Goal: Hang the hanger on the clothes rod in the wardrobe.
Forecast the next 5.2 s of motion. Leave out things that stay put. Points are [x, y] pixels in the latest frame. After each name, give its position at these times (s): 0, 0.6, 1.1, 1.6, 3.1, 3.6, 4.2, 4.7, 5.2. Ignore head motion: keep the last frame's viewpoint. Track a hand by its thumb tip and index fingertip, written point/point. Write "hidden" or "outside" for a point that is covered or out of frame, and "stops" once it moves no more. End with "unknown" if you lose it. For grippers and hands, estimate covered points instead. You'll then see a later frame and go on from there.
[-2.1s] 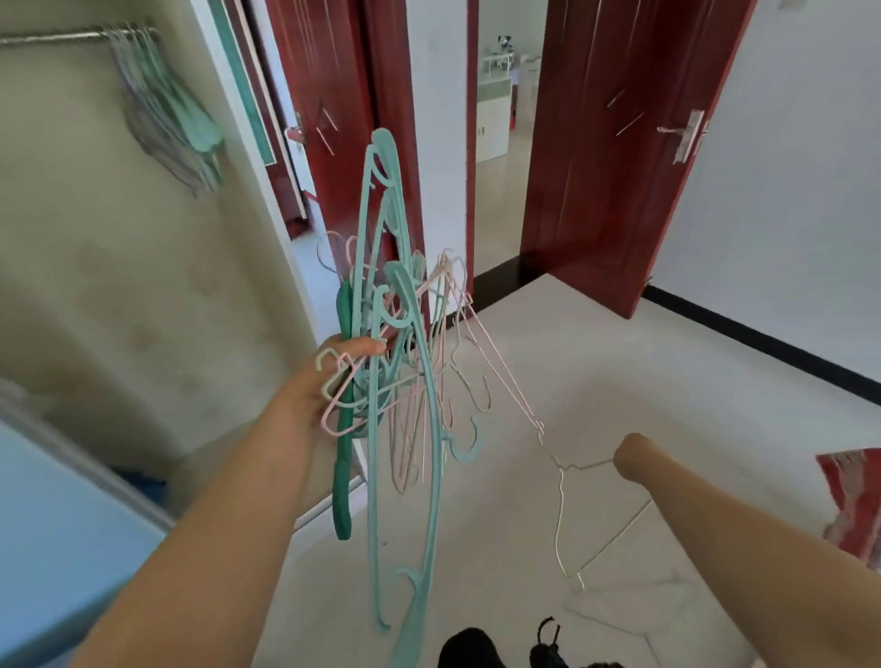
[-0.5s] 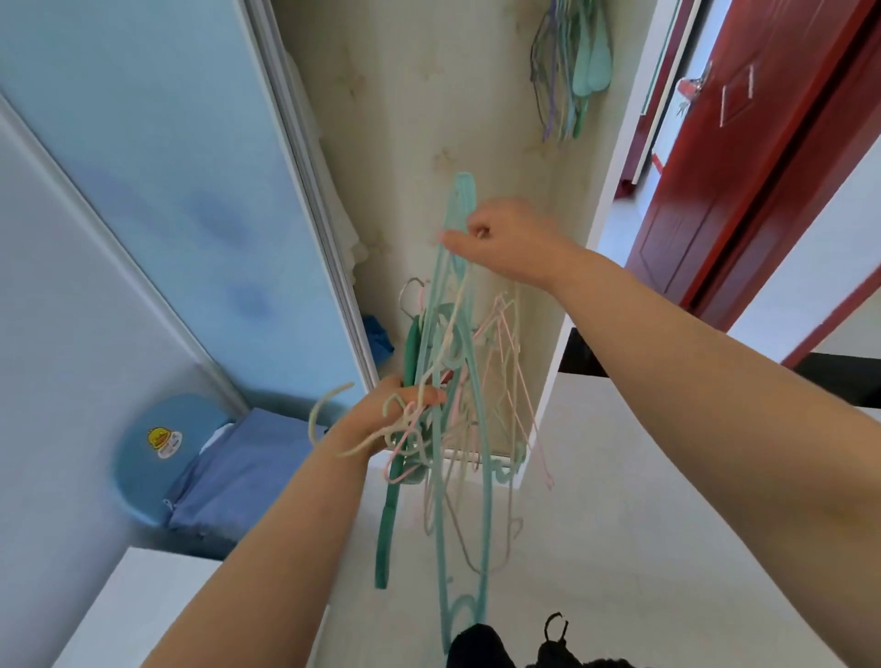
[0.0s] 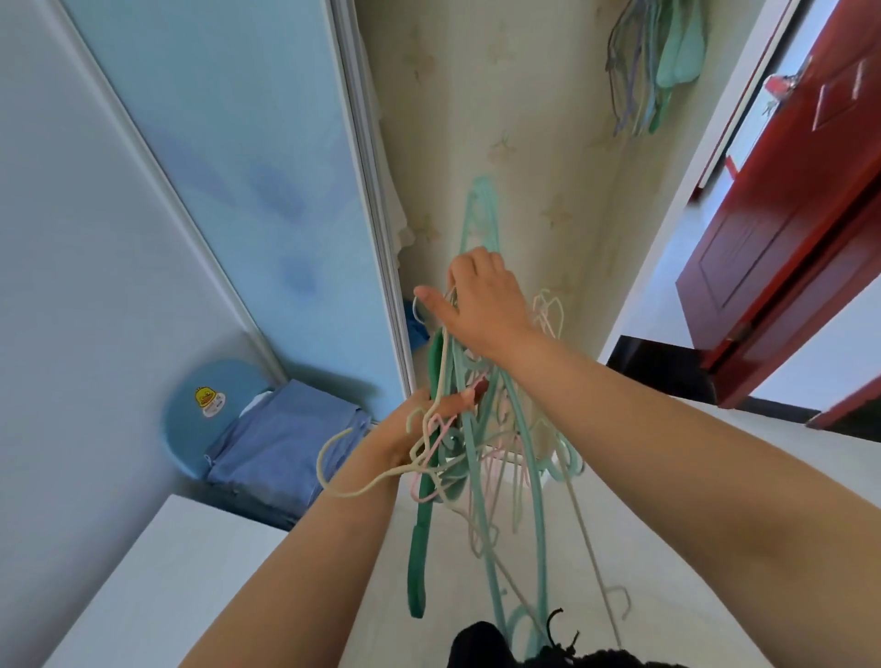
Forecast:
bunch of assorted hangers: [468, 413] [470, 402] [454, 383] [447, 352] [429, 182] [433, 165] [394, 204] [349, 249] [329, 256]
cream wire hanger: [461, 461] [479, 478] [492, 447] [485, 402] [563, 45] [613, 49] stops
pink wire hanger: [560, 382] [555, 361] [539, 352] [530, 356] hidden hidden [488, 215] [511, 320] [544, 349]
wide teal plastic hanger: [502, 482] [511, 471] [494, 426] [491, 403] [453, 240] [449, 224] [387, 259] [327, 308] [318, 315]
left hand: [479, 390]/[477, 402] [473, 381]/[478, 398] [448, 338]/[464, 357] [443, 308]/[452, 322] [442, 158]/[443, 164] [435, 150]/[443, 156] [390, 181]/[405, 189] [336, 247]/[357, 246] [322, 244]/[353, 246]
right hand: [422, 286]/[458, 290] [444, 336]/[469, 310] [479, 450]/[507, 376] [508, 433]/[524, 388] [564, 36]/[554, 88] [606, 31]/[598, 88] [508, 184]/[518, 179] [506, 188]/[509, 213] [554, 244]/[541, 261]

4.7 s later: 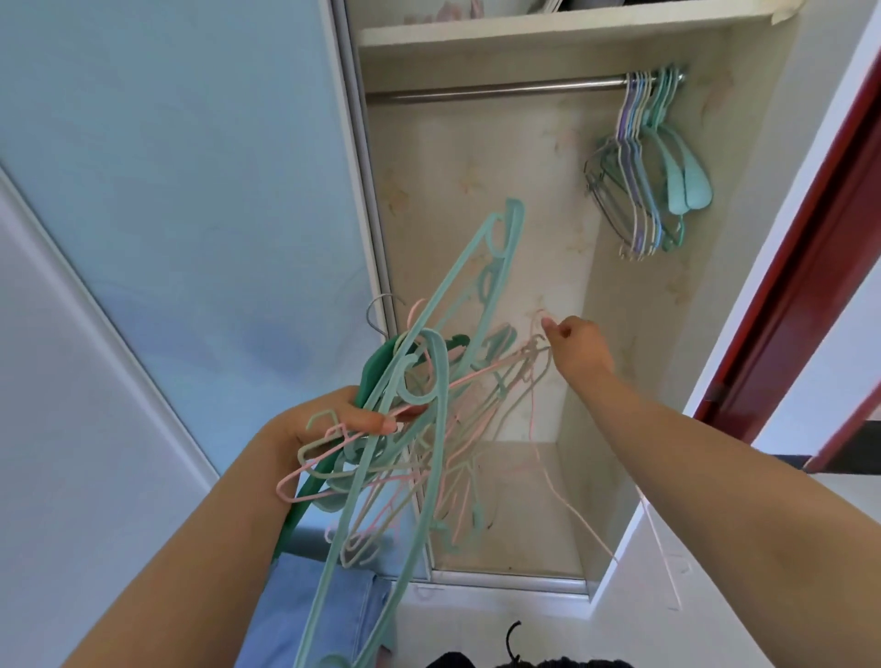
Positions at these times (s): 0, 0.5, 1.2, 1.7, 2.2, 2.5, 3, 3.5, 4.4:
bunch of assorted hangers: [406, 420] [392, 439] [415, 450] [437, 442] [435, 442] [450, 424] [480, 372] [489, 319] [482, 324]
pink wire hanger: [592, 461] [634, 489] [599, 474] [451, 492] [452, 515] [464, 488] [555, 343] [575, 171] [596, 183]
wide teal plastic hanger: [392, 503] [379, 537] [411, 536] [443, 520] [448, 506] [465, 490] [516, 418] [543, 336] [546, 340]
left hand: [398, 426]/[408, 410] [393, 431]/[411, 415] [420, 437]/[420, 443] [443, 423]/[441, 423] [449, 426]/[446, 431] [458, 412]/[461, 417] [490, 365]/[491, 370] [505, 304]/[494, 305] [490, 309]/[485, 309]
right hand: [551, 318]/[555, 342] [612, 367]/[603, 387] [629, 283]/[628, 303] [481, 392]/[505, 407] [434, 492]/[466, 483] [467, 450]/[471, 455] [540, 346]/[540, 359] [563, 146]/[563, 184] [561, 244]/[573, 228]

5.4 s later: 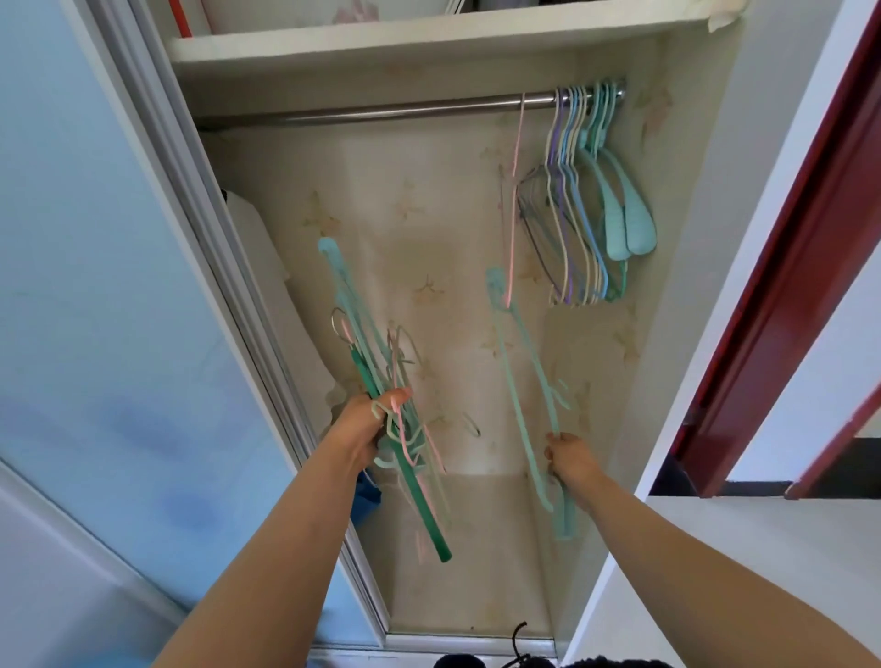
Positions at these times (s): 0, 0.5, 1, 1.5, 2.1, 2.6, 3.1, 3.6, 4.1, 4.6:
bunch of assorted hangers: [387, 399] [375, 402] [357, 349] [358, 328] [363, 348] [365, 385] [365, 391] [364, 398] [358, 406] [375, 379]
wide teal plastic hanger: [533, 406] [507, 424] [456, 220] [476, 193] [495, 198] stops
pale green wire hanger: hidden hidden [401, 343] [387, 329] [389, 344] [401, 370] [401, 376] [394, 403] [385, 404] [398, 370]
left hand: [411, 394]/[410, 394] [395, 393]/[391, 398] [378, 333]/[377, 337] [371, 322]/[376, 325] [374, 340]/[383, 350] [381, 385]/[395, 389] [382, 398]/[385, 393] [373, 412]/[383, 404] [356, 409]/[382, 399] [387, 390]/[402, 395]
right hand: [551, 445]/[540, 447] [495, 419]/[491, 410] [464, 208]/[462, 199] [494, 177]/[487, 175] [395, 348]/[406, 387] [417, 383]/[427, 382] [373, 398]/[376, 414] [472, 395]/[461, 390] [480, 409]/[470, 406] [385, 400]/[381, 410]

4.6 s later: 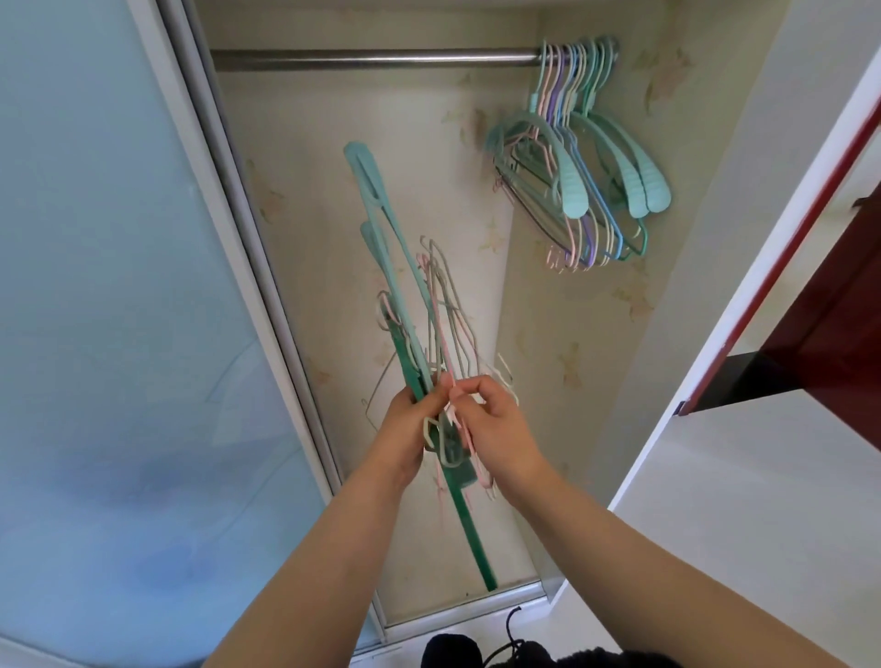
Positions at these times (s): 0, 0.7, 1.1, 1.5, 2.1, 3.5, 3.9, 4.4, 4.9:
bunch of assorted hangers: [429, 365] [422, 372] [423, 383] [424, 379] [420, 393] [417, 419] [407, 405] [410, 363] [401, 347]
pale green wire hanger: [454, 351] [457, 351] [461, 368] [468, 365] [457, 373] [481, 337] [515, 366] [512, 166] [532, 182]
left hand: [452, 375]/[459, 378] [444, 392]/[451, 397] [440, 395]/[447, 399] [441, 398]/[449, 402] [444, 404]/[451, 403] [422, 404]/[418, 409] [406, 399]/[408, 398] [412, 353]/[412, 359] [411, 331]/[410, 336]
right hand: [453, 386]/[447, 398] [444, 420]/[445, 408] [417, 463]/[418, 439] [423, 461]/[444, 457] [449, 455]/[483, 453] [544, 392]/[529, 387] [569, 407]/[558, 393] [569, 230]/[567, 208] [579, 228]/[595, 217]

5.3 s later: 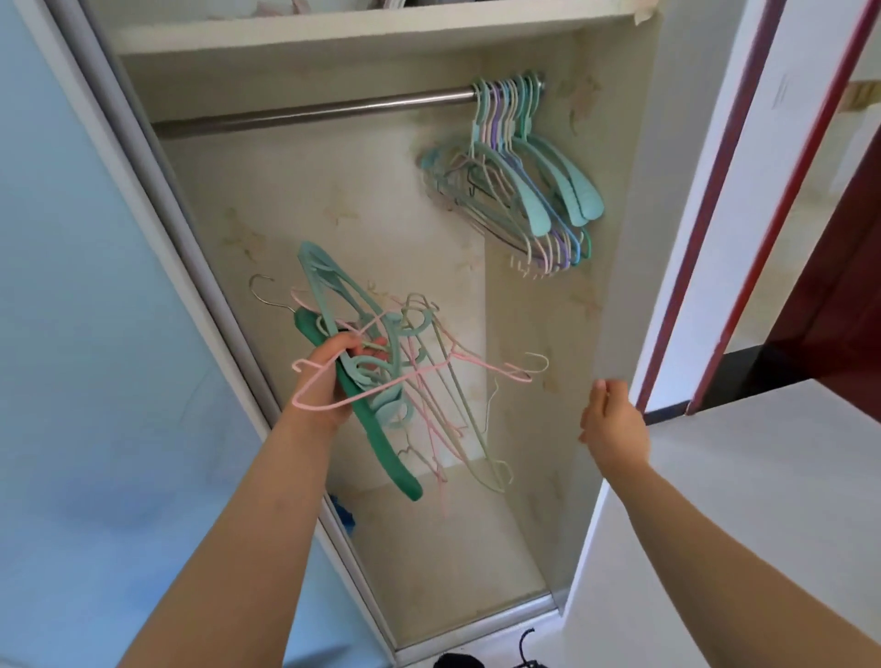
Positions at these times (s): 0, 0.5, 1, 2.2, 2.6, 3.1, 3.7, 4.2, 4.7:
bunch of assorted hangers: [383, 369] [425, 423] [414, 472] [409, 425] [413, 437] [424, 453] [417, 453] [398, 443] [404, 469]
pink wire hanger: [434, 427] [527, 453] [569, 510] [535, 510] [542, 533] [546, 531] [540, 524] [549, 481] [569, 505]
left hand: [373, 338]/[371, 343] [396, 392]/[384, 406] [357, 429]/[373, 471] [358, 393]/[361, 422] [383, 401]/[378, 418] [390, 408]/[394, 430] [389, 408]/[388, 425] [356, 411]/[345, 404] [353, 438]/[376, 460]
right hand: [597, 384]/[593, 398] [551, 502]/[555, 493] [535, 491]/[524, 507] [531, 539]/[529, 541] [511, 505]/[509, 549] [494, 543]/[496, 552] [509, 545]/[492, 540] [515, 515]/[528, 540] [541, 501]/[533, 475]

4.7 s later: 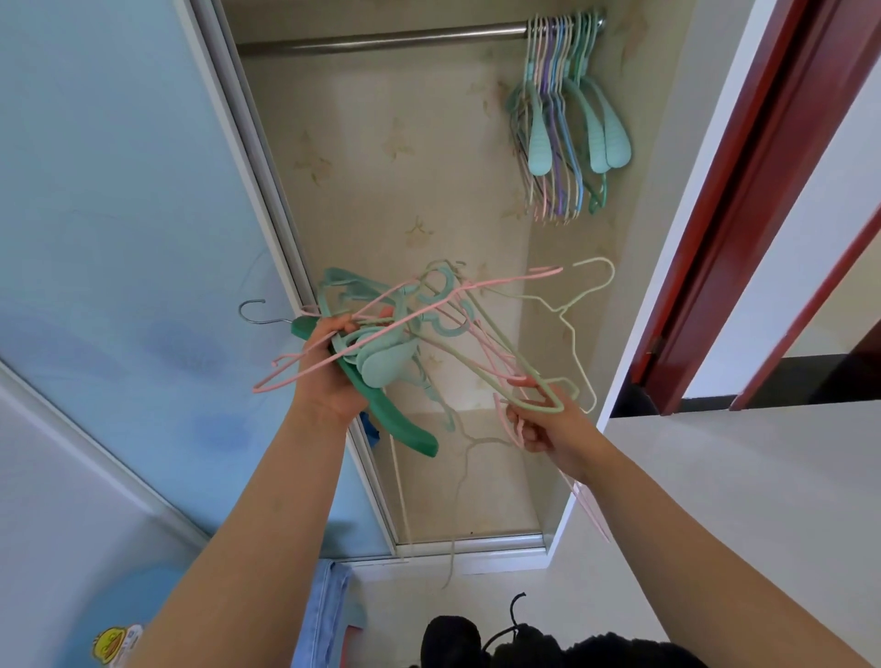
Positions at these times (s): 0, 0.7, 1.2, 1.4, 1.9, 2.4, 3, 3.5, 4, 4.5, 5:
bunch of assorted hangers: [390, 344] [402, 348] [406, 352] [401, 350] [392, 352] [380, 347] [396, 336] [421, 341] [435, 347] [438, 363] [428, 356]
pink wire hanger: [530, 413] [512, 385] [522, 405] [521, 396] [520, 359] [516, 358] [604, 414] [581, 485] [606, 542] [606, 533] [630, 516]
left hand: [357, 317]/[366, 326] [372, 317]/[394, 326] [373, 323]/[383, 329] [371, 318]/[375, 333] [368, 319]/[384, 310] [351, 318]/[387, 318] [367, 305]/[373, 310] [389, 316]/[407, 319] [413, 318]/[407, 327] [422, 333]/[414, 345] [427, 327]/[421, 333]
right hand: [507, 405]/[506, 385] [478, 392]/[476, 374] [486, 407]/[469, 407] [497, 417]/[474, 430] [481, 394]/[473, 386] [492, 369]/[496, 340] [533, 400]/[523, 388] [559, 434]/[550, 437] [631, 453]/[587, 488] [621, 470]/[585, 482] [639, 454]/[628, 457]

